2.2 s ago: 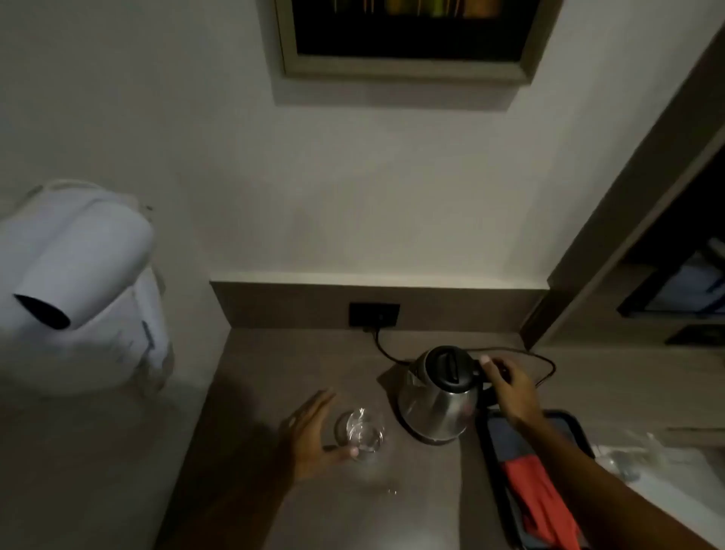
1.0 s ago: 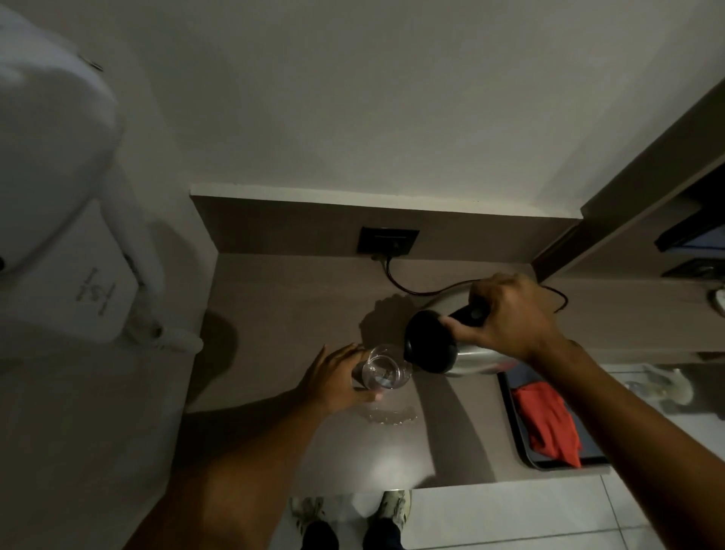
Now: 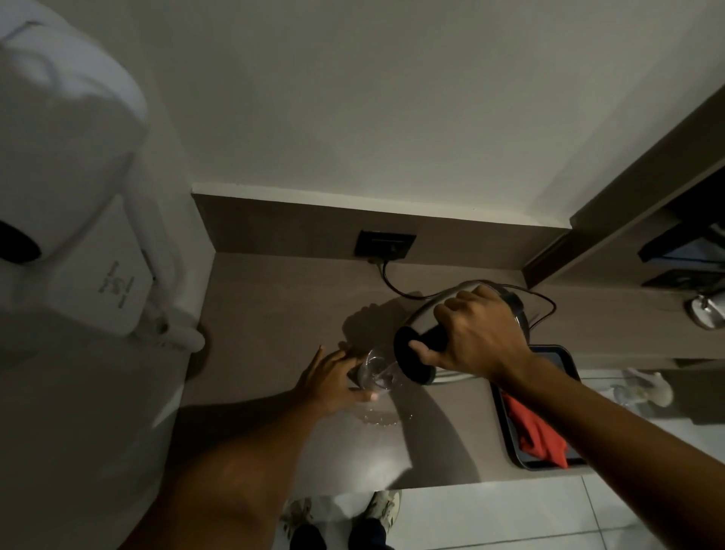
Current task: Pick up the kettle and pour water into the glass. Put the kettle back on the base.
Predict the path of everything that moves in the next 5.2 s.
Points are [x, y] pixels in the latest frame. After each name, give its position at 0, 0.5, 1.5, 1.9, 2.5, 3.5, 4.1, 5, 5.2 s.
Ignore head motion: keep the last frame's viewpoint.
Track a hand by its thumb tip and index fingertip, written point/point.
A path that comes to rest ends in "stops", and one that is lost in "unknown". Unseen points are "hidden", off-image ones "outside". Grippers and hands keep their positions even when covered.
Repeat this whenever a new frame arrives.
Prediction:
stainless steel kettle with black lid and handle: [459, 336] [456, 337] [458, 338] [458, 341] [464, 341] [464, 341] [458, 352] [456, 324] [464, 321]
right hand: [412, 336]/[451, 330] [401, 339]/[438, 332] [400, 333]/[438, 328] [399, 333]/[435, 323] [401, 331]/[437, 323] [390, 328]/[424, 318] [456, 304]/[483, 326] [516, 297]/[504, 313] [530, 291]/[513, 307]

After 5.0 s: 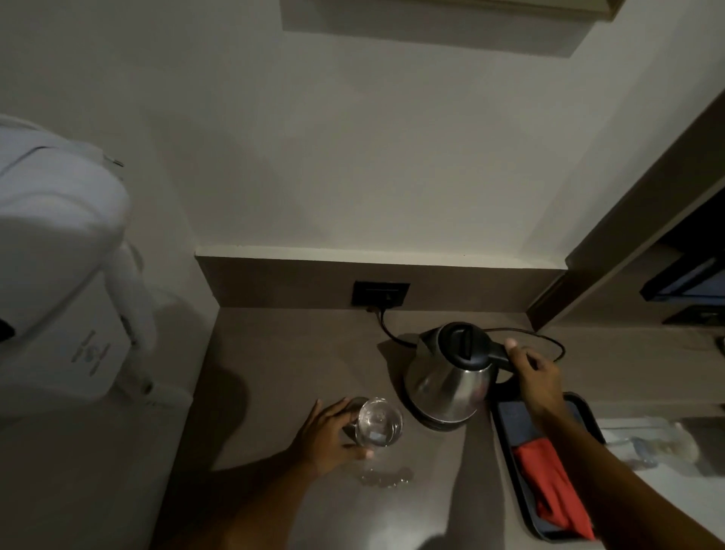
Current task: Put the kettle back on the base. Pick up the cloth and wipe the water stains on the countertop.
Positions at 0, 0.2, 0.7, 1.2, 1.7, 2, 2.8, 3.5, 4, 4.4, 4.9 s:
red cloth: [553, 485] [553, 485] [553, 485] [553, 485] [548, 468] [545, 465] [441, 465] [344, 472] [395, 491] [391, 493] [337, 483]
left hand: [375, 453]/[367, 402] [375, 454]/[366, 403] [374, 454]/[365, 405] [373, 454]/[363, 406] [375, 454]/[364, 405] [371, 456]/[359, 401] [307, 493]/[294, 443] [283, 490]/[289, 440] [284, 489]/[284, 439] [284, 487]/[285, 438] [280, 484]/[278, 437]
right hand: [509, 343]/[499, 360] [522, 337]/[508, 354] [515, 338]/[505, 362] [518, 337]/[505, 355] [531, 463]/[559, 444] [537, 499]/[559, 465] [420, 475]/[437, 447] [326, 500]/[333, 457] [392, 537]/[382, 490] [375, 525]/[377, 483] [317, 512]/[318, 477]

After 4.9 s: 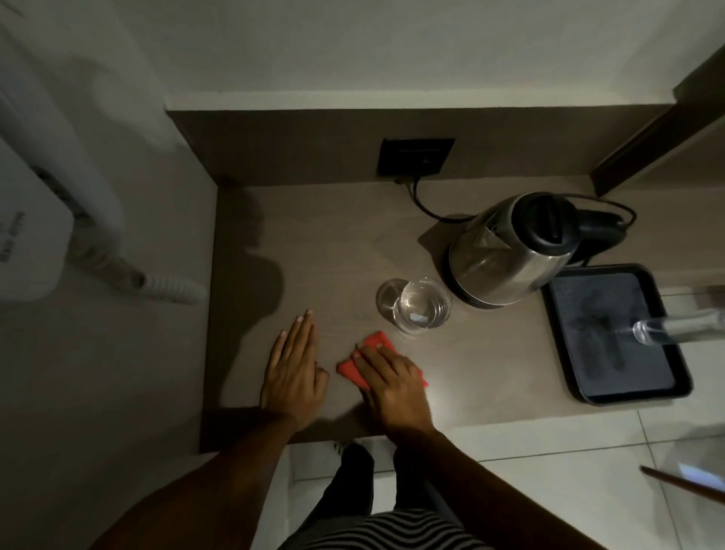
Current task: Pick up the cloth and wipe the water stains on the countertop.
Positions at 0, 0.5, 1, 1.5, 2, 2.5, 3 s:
red cloth: [377, 363] [473, 362] [369, 354] [482, 345] [360, 333] [470, 361] [596, 325]
left hand: [319, 367]/[310, 324] [322, 367]/[311, 323] [319, 367]/[312, 325] [321, 367]/[311, 325] [324, 362]/[312, 322] [342, 367]/[317, 325] [346, 367]/[319, 324]
right hand: [360, 390]/[357, 359] [459, 377]/[461, 353] [352, 378]/[350, 349] [466, 356]/[473, 335] [334, 353]/[342, 320] [458, 380]/[453, 355] [577, 340]/[584, 318]

